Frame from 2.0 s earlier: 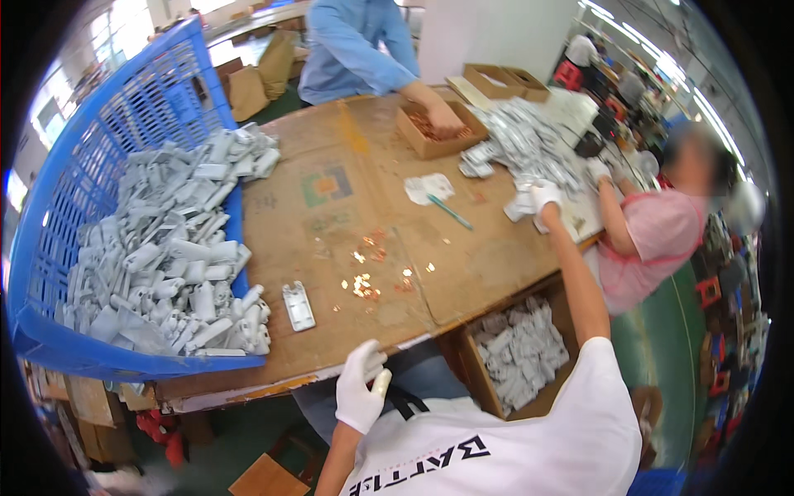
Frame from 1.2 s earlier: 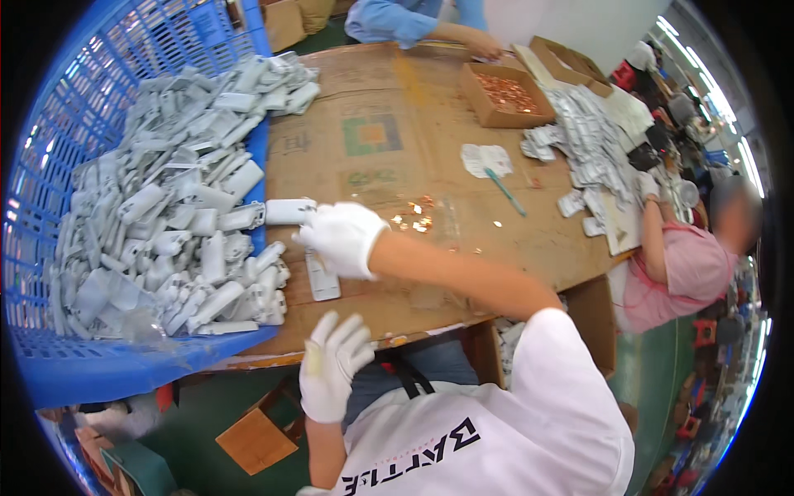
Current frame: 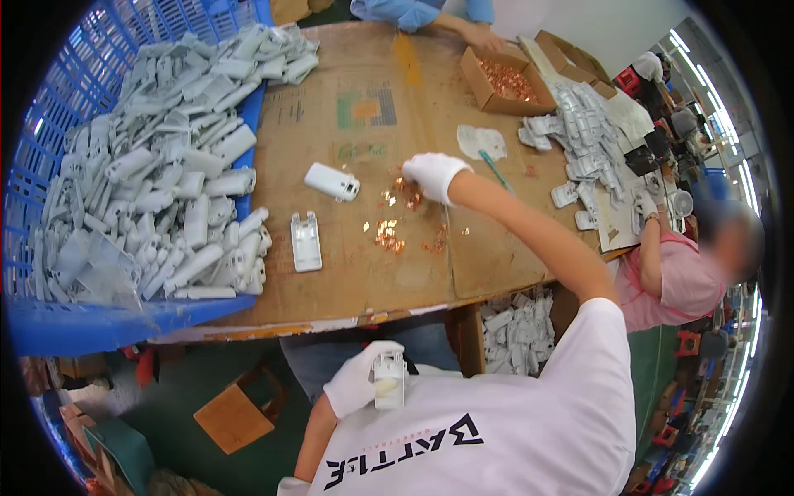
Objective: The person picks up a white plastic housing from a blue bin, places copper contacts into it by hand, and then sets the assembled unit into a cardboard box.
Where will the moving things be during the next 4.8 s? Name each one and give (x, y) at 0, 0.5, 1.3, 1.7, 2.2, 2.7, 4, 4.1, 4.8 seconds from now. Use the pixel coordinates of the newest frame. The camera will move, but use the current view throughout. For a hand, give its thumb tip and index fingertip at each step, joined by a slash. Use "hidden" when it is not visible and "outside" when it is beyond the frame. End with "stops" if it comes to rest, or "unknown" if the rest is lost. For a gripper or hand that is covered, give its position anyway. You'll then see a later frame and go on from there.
white plastic housing: (390, 379) (376, 344) (397, 376) (405, 393) (406, 375) hidden hidden hidden hidden
white plastic housing: (333, 182) (333, 182) (333, 182) (333, 182) (333, 182) (333, 182) (372, 297) (377, 308) (376, 293)
left hand: (396, 384)/(400, 353) (376, 344)/(359, 317) (396, 380)/(388, 362) (393, 397)/(395, 383) (396, 369)/(393, 346) (374, 357)/(374, 331) (387, 312)/(368, 273) (391, 318)/(362, 269) (385, 302)/(361, 280)
right hand: (425, 185)/(415, 180) (433, 204)/(428, 197) (397, 371)/(394, 362) (408, 388)/(410, 385) (421, 353)/(424, 348) (600, 125)/(607, 122) (448, 190)/(447, 178) (446, 189)/(446, 179) (385, 296)/(382, 284)

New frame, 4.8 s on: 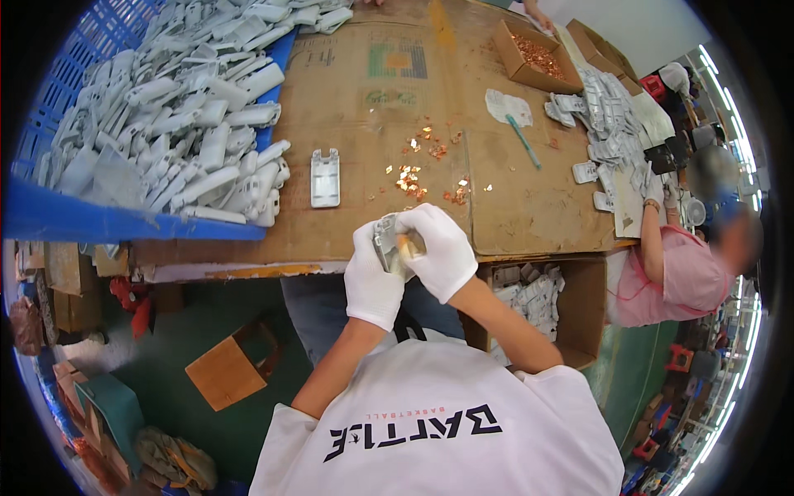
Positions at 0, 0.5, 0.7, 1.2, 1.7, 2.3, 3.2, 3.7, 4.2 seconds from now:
white plastic housing: (391, 244) (395, 289) (403, 310) (414, 345) (402, 332) (415, 338) (428, 294) hidden hidden
left hand: (402, 252)/(379, 226) (400, 295)/(385, 275) (406, 321)/(393, 300) (405, 342)/(412, 327) (407, 331)/(403, 324) (407, 336)/(414, 319) (421, 294)/(425, 270) (390, 295)/(393, 268) (352, 282)/(352, 258)
right hand: (403, 243)/(402, 230) (398, 279)/(401, 263) (405, 306)/(400, 293) (418, 344)/(418, 335) (411, 339)/(411, 328) (418, 348)/(417, 309) (446, 292)/(444, 267) (581, 85)/(591, 70) (273, 126)/(265, 116)

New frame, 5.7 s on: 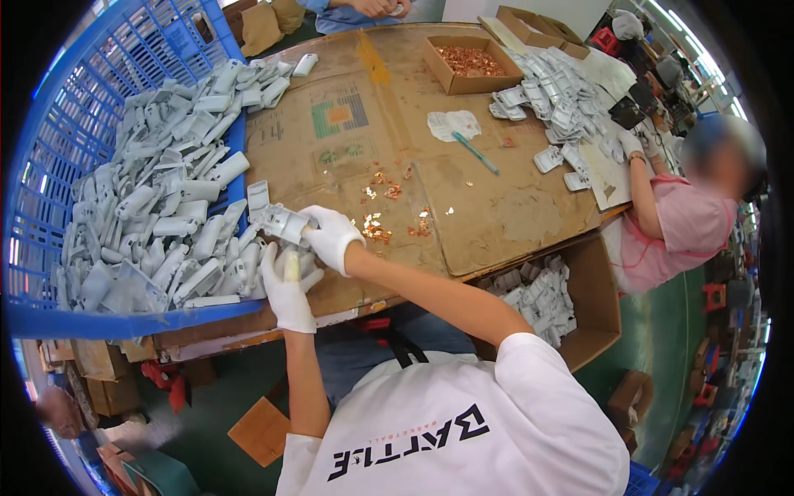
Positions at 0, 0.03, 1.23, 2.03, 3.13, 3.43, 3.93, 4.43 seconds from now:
white plastic housing: (284, 224) (282, 229) (371, 290) (385, 289) (418, 375) (417, 371) (424, 363) (425, 348)
left hand: (289, 255)/(272, 245) (291, 253)/(274, 241) (379, 293)/(361, 257) (386, 295)/(372, 270) (410, 372)/(409, 364) (408, 372)/(408, 364) (413, 365)/(413, 346) (417, 351)/(415, 331)
right hand: (307, 230)/(300, 219) (308, 234)/(301, 223) (432, 195)/(417, 185) (425, 187)/(421, 183) (424, 369)/(418, 361) (422, 377)/(417, 361) (440, 365)/(429, 340) (440, 358)/(418, 343)

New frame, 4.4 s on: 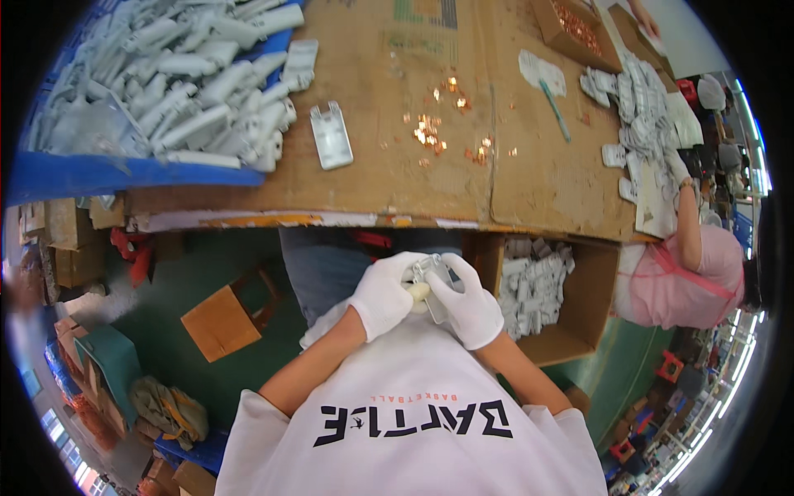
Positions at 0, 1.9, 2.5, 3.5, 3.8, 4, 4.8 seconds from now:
white plastic housing: (299, 62) (380, 251) (385, 235) (411, 314) (431, 265) hidden hidden
white plastic housing: (278, 20) (278, 20) (278, 20) (278, 20) (278, 20) (278, 20) (344, 34)
left hand: (425, 287)/(429, 263) (381, 254)/(376, 220) (383, 243)/(373, 231) (400, 315)/(409, 301) (403, 285)/(407, 240) (405, 260)/(415, 214) (327, 183)/(340, 155)
right hand: (443, 302)/(428, 278) (426, 129)/(413, 125) (384, 235)/(381, 224) (420, 319)/(421, 314) (467, 248)/(467, 239) (652, 143)/(650, 149) (363, 62)/(347, 46)

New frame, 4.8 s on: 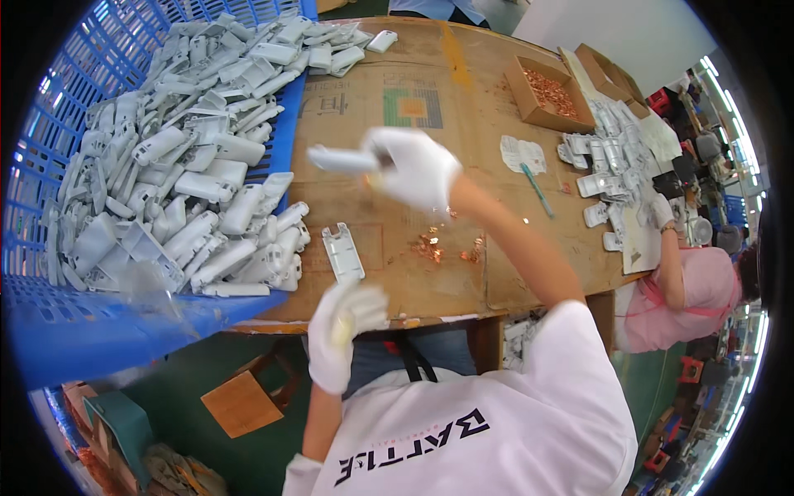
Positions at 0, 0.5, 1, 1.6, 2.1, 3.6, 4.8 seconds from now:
white plastic housing: (344, 159) (399, 317) (402, 327) (409, 343) (419, 373) (452, 298) (449, 182)
left hand: (346, 303)/(352, 272) (408, 314)/(401, 294) (411, 328)/(397, 303) (424, 329)/(399, 307) (424, 366)/(412, 345) (430, 295)/(430, 261) (423, 186)/(420, 168)
right hand: (363, 184)/(347, 166) (446, 208)/(440, 202) (451, 209)/(444, 205) (420, 328)/(418, 319) (418, 356)/(420, 346) (444, 273)/(444, 262) (438, 172)/(434, 164)

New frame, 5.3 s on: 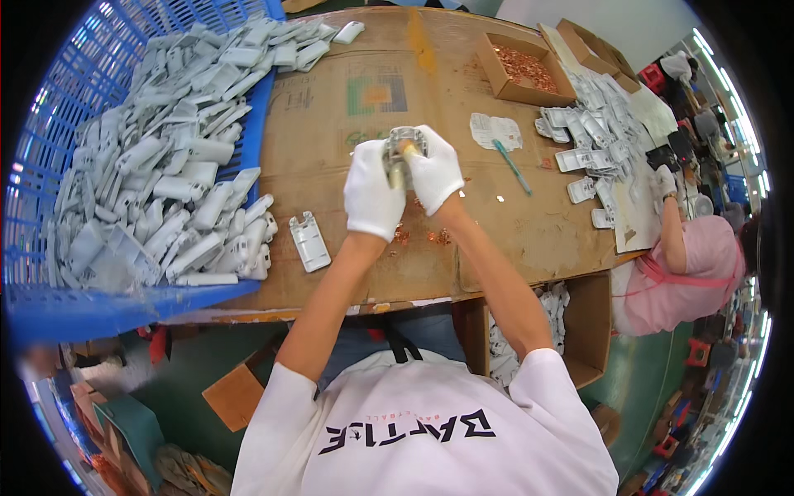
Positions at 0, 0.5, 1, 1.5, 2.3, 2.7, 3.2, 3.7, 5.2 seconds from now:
white plastic housing: (404, 155) (434, 133) (413, 198) (425, 211) (431, 214) (432, 217) (434, 223) (457, 206) hidden
small copper contact: hidden hidden (416, 180) (430, 185) (431, 186) (432, 198) hidden hidden hidden
left hand: (399, 166)/(389, 145) (398, 174)/(381, 138) (406, 220)/(401, 208) (422, 238)/(419, 227) (428, 240)/(419, 205) (428, 246)/(422, 215) (431, 251)/(428, 221) (464, 224)/(459, 199) (313, 226)/(309, 208)
right hand: (407, 145)/(402, 140) (438, 137)/(436, 121) (423, 197)/(412, 191) (429, 200)/(421, 195) (444, 240)/(442, 206) (445, 242)/(439, 209) (447, 239)/(439, 210) (476, 207)/(467, 187) (467, 195)/(452, 180)

